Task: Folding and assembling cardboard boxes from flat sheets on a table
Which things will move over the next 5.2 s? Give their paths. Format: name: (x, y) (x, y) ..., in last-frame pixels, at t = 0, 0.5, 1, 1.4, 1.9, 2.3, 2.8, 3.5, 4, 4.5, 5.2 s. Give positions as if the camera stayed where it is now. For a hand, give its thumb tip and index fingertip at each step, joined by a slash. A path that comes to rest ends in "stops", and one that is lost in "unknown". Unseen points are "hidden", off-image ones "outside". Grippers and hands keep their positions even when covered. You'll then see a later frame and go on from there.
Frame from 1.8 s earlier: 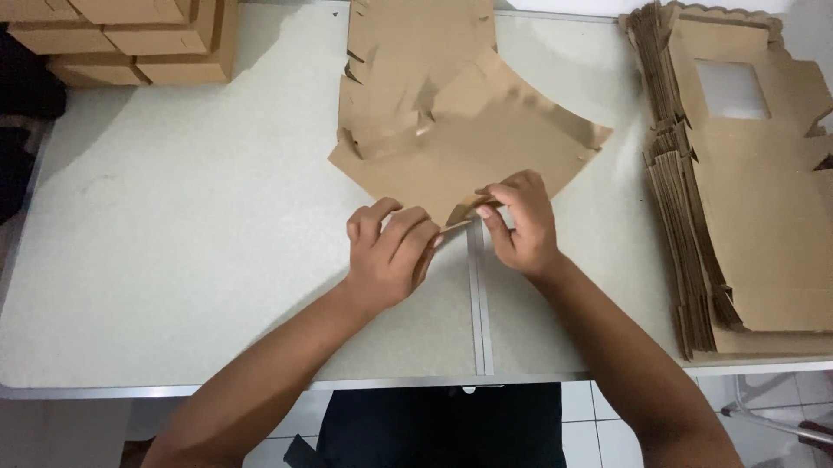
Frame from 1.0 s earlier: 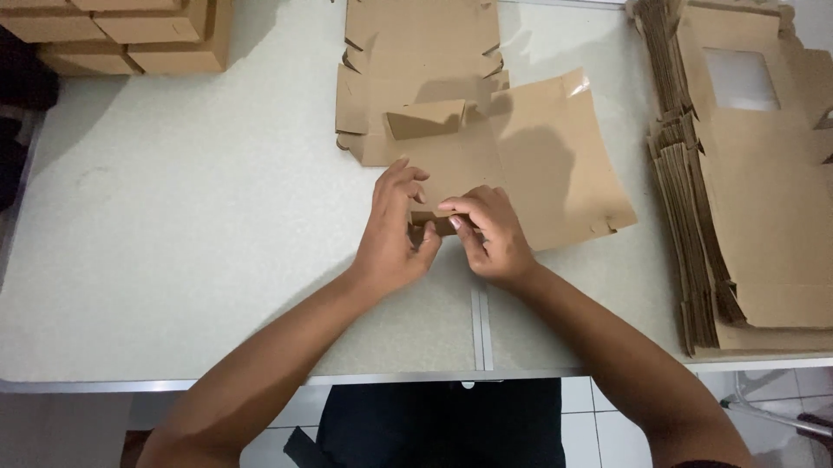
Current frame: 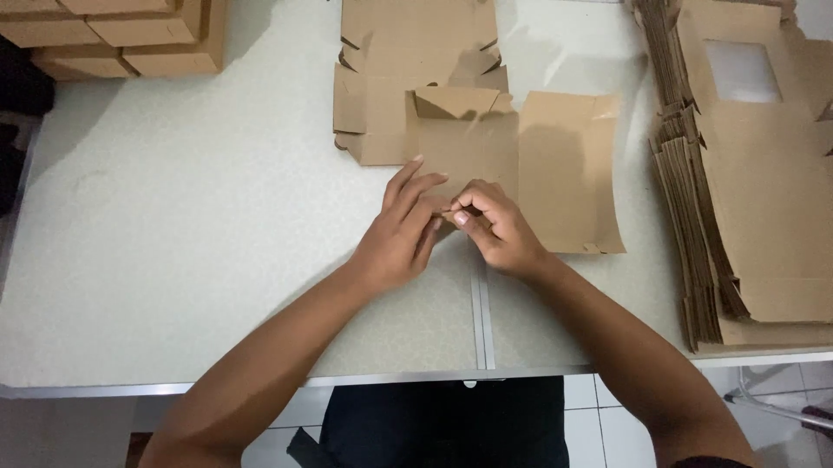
brown cardboard box with hinged lid: (510, 164) (514, 164) (503, 140) (485, 114) (511, 128) (511, 129) (501, 134) (476, 121) (463, 109) (440, 137) (418, 161)
left hand: (435, 220)/(447, 208) (450, 216)/(439, 200) (446, 220)/(438, 213) (410, 188)/(403, 185) (458, 235)/(451, 208) (449, 227)/(445, 207) (445, 212)/(437, 199) (416, 207)/(398, 140) (402, 194)/(388, 126) (409, 200)/(405, 159) (421, 215)/(438, 230)
right hand: (455, 208)/(455, 218) (461, 213)/(452, 214) (464, 218)/(450, 212) (470, 205)/(470, 176) (462, 199)/(452, 184) (466, 205)/(450, 191) (444, 220)/(440, 202) (503, 189)/(499, 201) (564, 143)/(561, 167) (565, 132)/(556, 128) (480, 216)/(505, 190)

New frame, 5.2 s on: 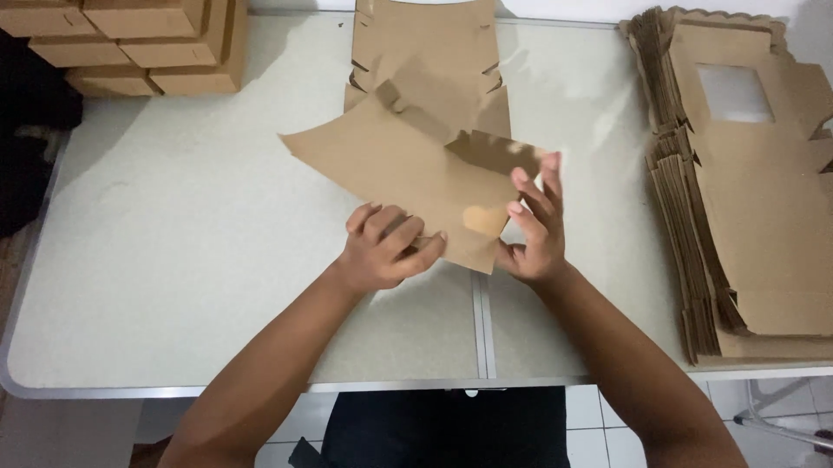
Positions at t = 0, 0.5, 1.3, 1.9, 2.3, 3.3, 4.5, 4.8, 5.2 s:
brown cardboard box with hinged lid: (423, 175) (409, 163) (412, 165) (408, 156) (405, 155) (404, 157) (421, 148) (424, 139) (430, 119)
left hand: (425, 227)/(441, 241) (401, 213)/(410, 210) (438, 220)/(442, 228) (421, 209)/(424, 219) (422, 210)/(426, 222) (434, 217)/(436, 230) (415, 204)/(419, 199) (423, 203)/(426, 201) (450, 218)/(429, 179)
right hand: (481, 228)/(505, 203) (490, 236)/(484, 238) (461, 246)/(469, 234) (461, 241)/(464, 223) (459, 240)/(467, 220) (448, 243)/(446, 227) (481, 204)/(478, 196) (479, 208)/(477, 206) (486, 215)/(489, 212)

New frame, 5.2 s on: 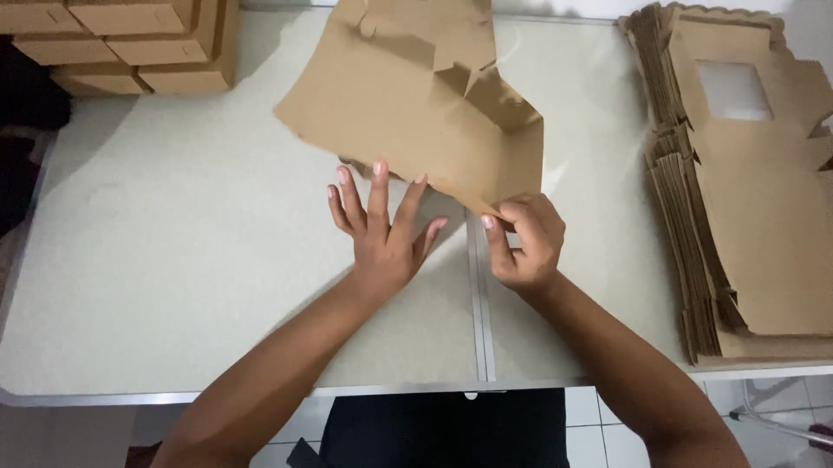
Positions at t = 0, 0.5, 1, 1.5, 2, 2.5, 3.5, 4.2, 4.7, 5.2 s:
brown cardboard box with hinged lid: (427, 117) (419, 130) (452, 152) (463, 153) (487, 171) (491, 182) (480, 174) (435, 138) (464, 144) (457, 143)
left hand: (449, 219)/(427, 179) (427, 214)/(441, 201) (442, 237)/(447, 209) (450, 248)/(458, 224) (454, 246)/(452, 239) (448, 247)/(453, 241) (468, 273)/(387, 154) (340, 210)/(348, 145) (338, 172)/(354, 134) (455, 261)/(456, 225)
right hand: (485, 215)/(488, 212) (490, 222)/(485, 224) (480, 241)/(476, 245) (477, 233)/(482, 244) (487, 228)/(482, 236) (481, 228)/(481, 241) (452, 262)/(443, 227) (488, 217)/(536, 155) (482, 227)/(513, 186) (460, 228)/(457, 224)

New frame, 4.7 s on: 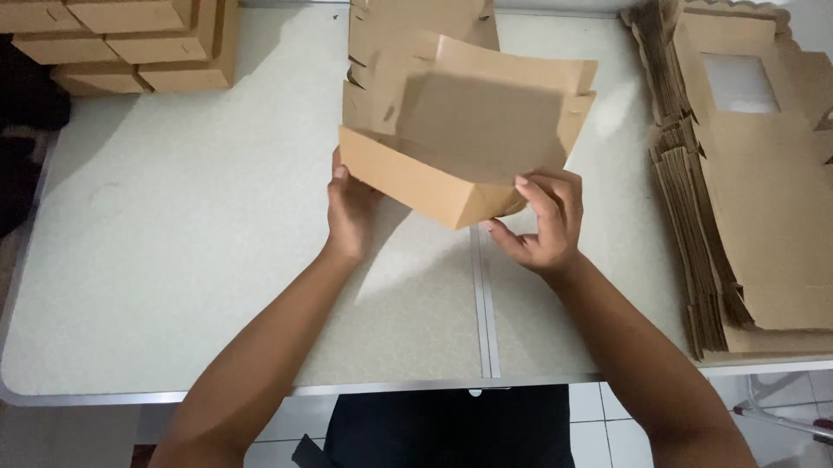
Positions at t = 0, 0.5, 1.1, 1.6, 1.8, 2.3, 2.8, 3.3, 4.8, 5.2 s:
brown cardboard box with hinged lid: (466, 140) (459, 139) (442, 147) (428, 168) (444, 168) (459, 114) (477, 108) (476, 118) (500, 107) (460, 173)
left hand: (339, 169)/(356, 131) (458, 258)/(459, 222) (428, 215)/(427, 213) (424, 214)/(425, 223) (435, 197)/(428, 209) (457, 101)/(469, 125) (465, 95)/(476, 132) (475, 106)/(458, 149) (444, 58)/(431, 15) (386, 48)/(405, 47)
right hand: (485, 224)/(516, 182) (463, 225)/(460, 221) (461, 224)/(466, 205) (450, 234)/(467, 214) (454, 236)/(474, 202) (496, 138)/(504, 106) (537, 148)/(526, 123) (515, 164)/(514, 125) (624, 55)/(627, 40) (553, 77)/(562, 59)

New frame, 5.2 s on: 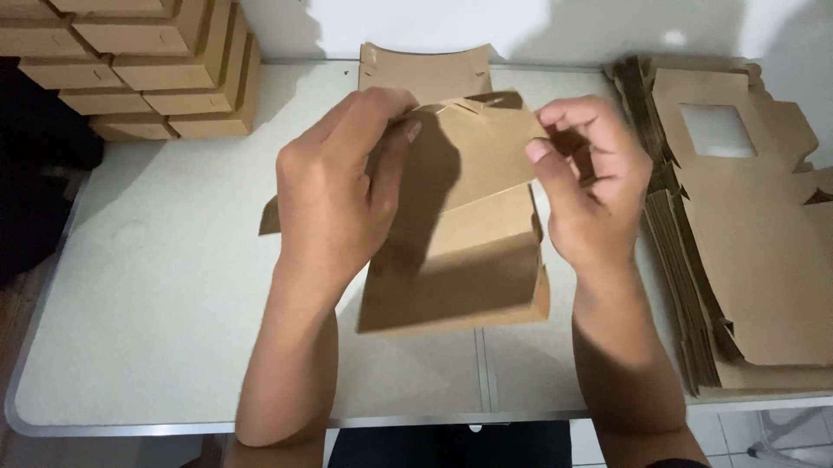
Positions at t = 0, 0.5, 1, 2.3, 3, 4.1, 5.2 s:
brown cardboard box with hinged lid: (456, 218) (448, 229) (489, 248) (481, 252) (465, 100) (447, 171) (439, 177)
left hand: (392, 118)/(408, 119) (402, 138)/(436, 133) (462, 196)/(488, 186) (462, 226)/(494, 147) (292, 83)/(309, 112) (386, 229)/(390, 223) (382, 233)/(378, 235)
right hand: (535, 138)/(542, 123) (527, 157)/(531, 158) (525, 159)/(534, 164) (505, 165)/(509, 160) (439, 283)/(446, 172) (490, 238)/(495, 239) (488, 237)/(493, 212)

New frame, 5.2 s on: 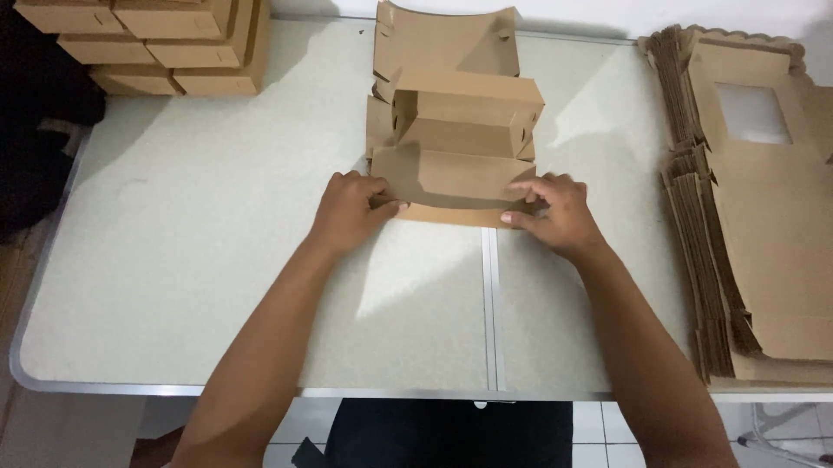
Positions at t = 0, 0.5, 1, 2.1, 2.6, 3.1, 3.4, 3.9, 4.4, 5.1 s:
left hand: (394, 205)/(390, 208) (416, 213)/(409, 168) (438, 221)/(405, 163) (419, 222)/(402, 172) (410, 216)/(399, 172) (377, 210)/(383, 161) (385, 208)/(369, 158) (374, 182)/(369, 192) (375, 205)/(373, 165) (383, 206)/(391, 172)
right hand: (503, 215)/(509, 190) (474, 220)/(499, 182) (449, 218)/(485, 178) (463, 227)/(511, 138) (475, 227)/(519, 162) (511, 216)/(539, 181) (512, 204)/(534, 200) (520, 193)/(530, 204) (520, 202)/(537, 209) (507, 227)/(515, 186)

